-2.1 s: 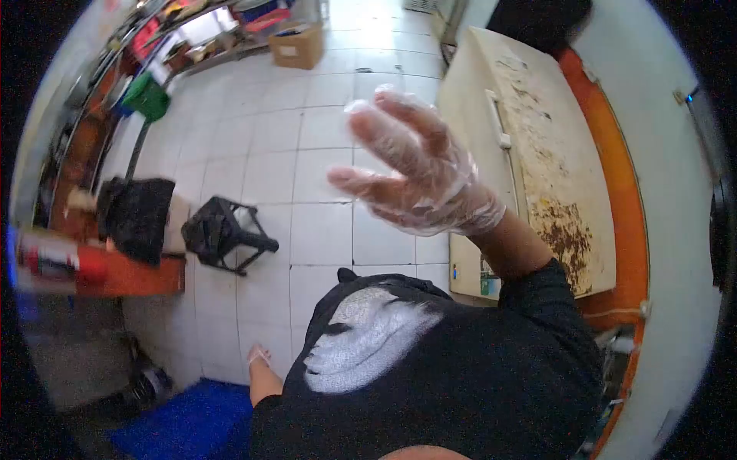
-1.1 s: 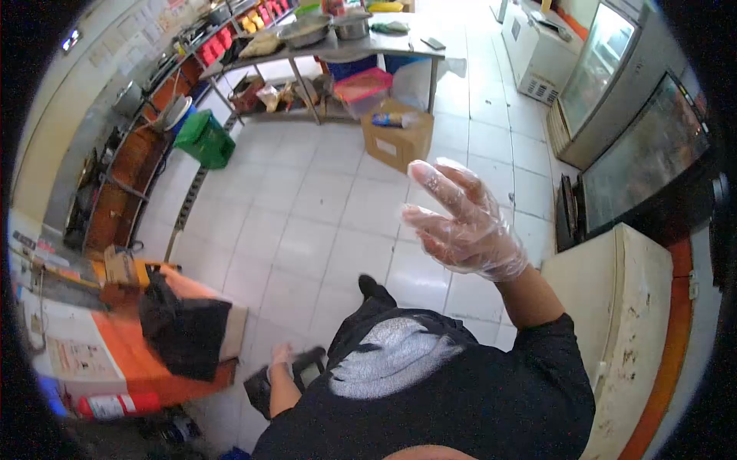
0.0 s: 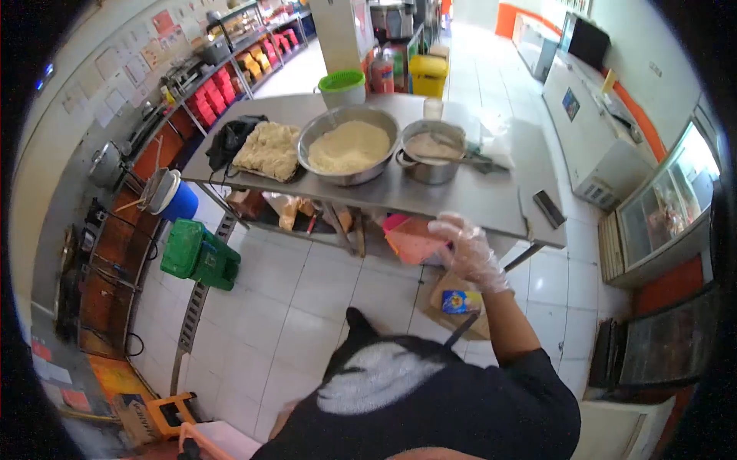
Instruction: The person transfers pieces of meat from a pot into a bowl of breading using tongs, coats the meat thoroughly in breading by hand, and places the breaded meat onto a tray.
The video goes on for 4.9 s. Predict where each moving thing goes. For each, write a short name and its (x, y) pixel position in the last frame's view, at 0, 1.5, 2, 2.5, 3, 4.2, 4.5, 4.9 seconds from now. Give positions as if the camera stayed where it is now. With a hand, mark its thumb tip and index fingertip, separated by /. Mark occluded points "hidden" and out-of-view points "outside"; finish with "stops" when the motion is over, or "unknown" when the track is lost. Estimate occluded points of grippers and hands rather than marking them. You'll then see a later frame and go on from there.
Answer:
metal tongs with black grips: (458, 160) (447, 153) (452, 145) (450, 145) (453, 149) (446, 162) (456, 152) (455, 160)
left hand: (300, 388)/(301, 391) (352, 144)/(349, 145) (340, 134)/(336, 136) stops
right hand: (442, 248)/(436, 228) (465, 148)/(461, 139) (466, 146)/(466, 143) (471, 147)/(472, 141) (467, 146)/(466, 141) (462, 161)/(462, 154) (463, 153)/(469, 147) (469, 159)/(468, 155)

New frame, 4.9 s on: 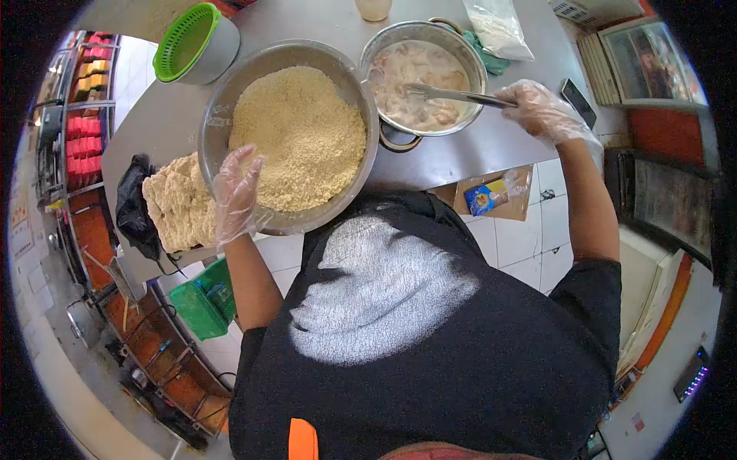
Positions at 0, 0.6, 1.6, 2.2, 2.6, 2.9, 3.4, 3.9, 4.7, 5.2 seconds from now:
metal tongs with black grips: (474, 99) (493, 73) (474, 70) (461, 114) (503, 66) (468, 108) (499, 73) (386, 92) (465, 89) (465, 89)
piece of chicken meat: hidden hidden hidden hidden hidden hidden hidden (294, 127) (279, 143) hidden
left hand: (258, 160)/(251, 150) (253, 159)/(245, 149) (244, 165)/(238, 156) (247, 163)/(239, 154) (245, 160)/(238, 151) (288, 181)/(285, 176) (315, 188)/(308, 184) (225, 161)/(229, 157) (218, 128)/(220, 138) (217, 129)/(238, 135)
right hand: (511, 112)/(500, 95) (526, 108)/(521, 89) (503, 94)/(496, 78) (503, 135)/(495, 117) (533, 106)/(531, 84) (510, 142)/(506, 121) (527, 121)/(527, 100) (424, 131)/(420, 98) (261, 87)/(259, 76) (259, 105)/(258, 104)

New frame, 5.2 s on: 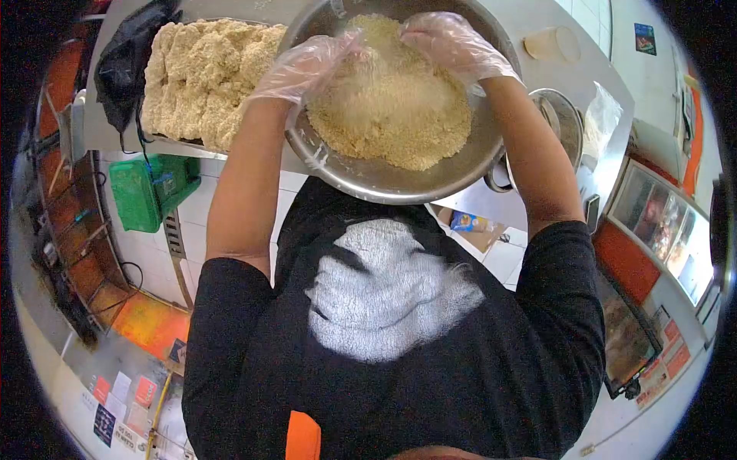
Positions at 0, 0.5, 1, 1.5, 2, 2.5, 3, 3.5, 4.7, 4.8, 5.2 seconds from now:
metal tray of breaded meat: (212, 84) (212, 84) (212, 84) (212, 84) (212, 84) (212, 84) (212, 84) (212, 84) (234, 80) stops
piece of chicken meat: hidden hidden hidden (396, 65) (380, 92) hidden hidden hidden (402, 67) (394, 68) (269, 57)
left hand: (363, 33)/(355, 50) (340, 50)/(351, 53) (354, 142)/(348, 125) (343, 89)/(341, 83) (325, 51)/(340, 75) (357, 136)/(353, 124) (346, 158)/(320, 151) (313, 127)/(303, 117) (193, 123)/(198, 122) stops
right hand: (409, 42)/(399, 36) (367, 97)/(380, 107) (393, 61)/(399, 63) (416, 96)/(412, 61) (439, 85)/(442, 87) (359, 91)/(362, 95) (391, 55)/(391, 71) (447, 56)/(454, 67) (448, 66)/(463, 43) (440, 65)/(455, 42) (328, 46)/(334, 19)

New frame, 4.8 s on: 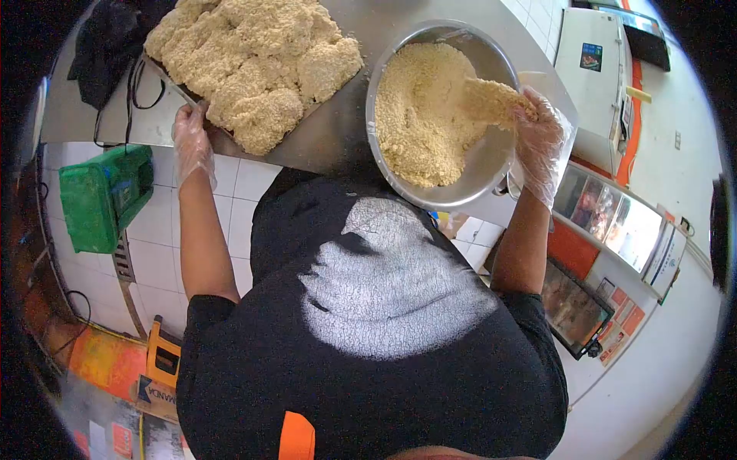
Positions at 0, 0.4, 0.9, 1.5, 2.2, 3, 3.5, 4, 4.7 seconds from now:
metal tongs with black grips: (554, 188) (554, 188) (554, 188) (554, 188) (554, 188) (555, 182) (560, 190) (573, 187) (565, 183)
metal tray of breaded meat: (252, 63) (252, 65) (250, 59) (234, 67) (248, 65) stops
piece of chicken meat: (495, 101) (450, 62) (295, 57) (294, 46) (294, 46) hidden hidden hidden hidden
left hand: (203, 100)/(203, 103) (203, 99)/(204, 101) (204, 99)/(204, 100) (214, 133)/(217, 136) (333, 161)/(322, 148) (418, 54)/(381, 41) (451, 96)/(415, 91) (417, 81)/(389, 72) (429, 89)/(407, 81)
right hand: (515, 105)/(524, 91) (472, 71)/(475, 50) (321, 32)/(326, 19) (493, 42)/(482, 39) (492, 130)/(489, 121) (548, 194)/(557, 184) (557, 197)/(559, 190) (575, 204)/(574, 195) (563, 198)/(566, 189)

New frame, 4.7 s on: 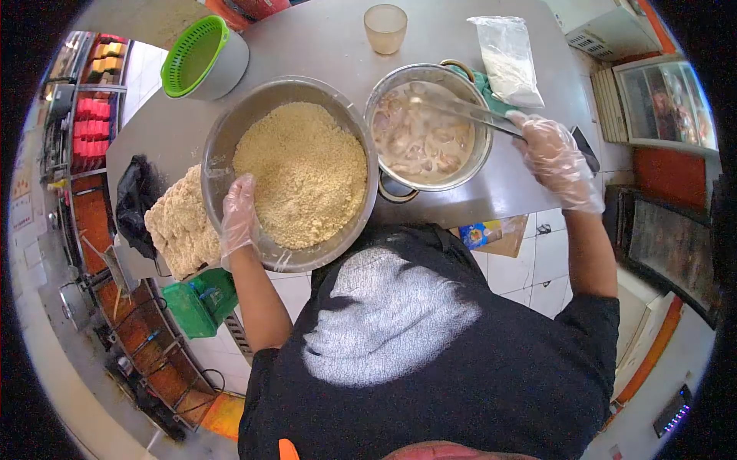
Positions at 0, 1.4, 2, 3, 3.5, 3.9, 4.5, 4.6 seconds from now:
metal tongs with black grips: (486, 117) (473, 171) (479, 157) (373, 194) (414, 171) (253, 214) stops
piece of chicken meat: hidden hidden hidden (342, 140) (296, 177) (296, 177) hidden hidden
left hand: (248, 178)/(250, 177) (252, 182)/(249, 179) (250, 188)/(252, 185) (236, 199)/(239, 196) (219, 197)/(223, 191) (226, 156)/(232, 158) (230, 166)/(241, 166) (239, 166)/(254, 170)
right hand: (520, 139)/(516, 119) (509, 182)/(502, 171) (522, 182)/(515, 160) (468, 193)/(460, 165) (485, 174)/(482, 131) (296, 120)/(299, 101) (330, 126)/(311, 116) (346, 136)/(334, 127)

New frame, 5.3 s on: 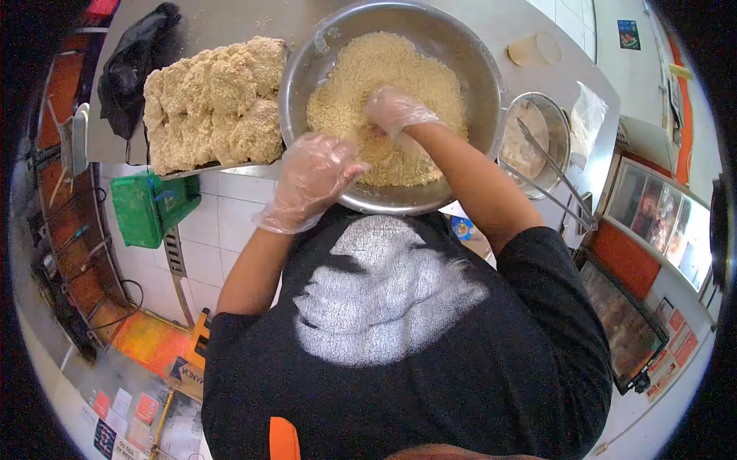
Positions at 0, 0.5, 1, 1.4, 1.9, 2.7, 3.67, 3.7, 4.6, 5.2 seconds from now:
metal tray of breaded meat: (215, 107) (215, 107) (215, 107) (215, 107) (215, 107) (215, 107) (215, 107) (215, 107) (213, 89) (197, 102)
piece of chicken meat: hidden hidden hidden (388, 99) (392, 90) hidden hidden hidden (413, 87) (384, 66)
left hand: (365, 169)/(349, 155) (366, 180)/(334, 177) (364, 190)/(338, 180) (362, 188)/(336, 175) (367, 203)/(341, 185) (356, 188)/(331, 172) (231, 165)/(232, 161) (227, 167)/(229, 165) (176, 129)/(182, 127) (171, 163)/(168, 159)
right hand: (368, 120)/(374, 121) (385, 104)/(385, 109) (393, 109)/(412, 83) (411, 122)/(399, 78) (428, 79)/(418, 70) (371, 106)/(372, 117) (405, 80)/(414, 74) (405, 82)/(413, 76) (438, 92)/(441, 62) (391, 72)/(398, 47)

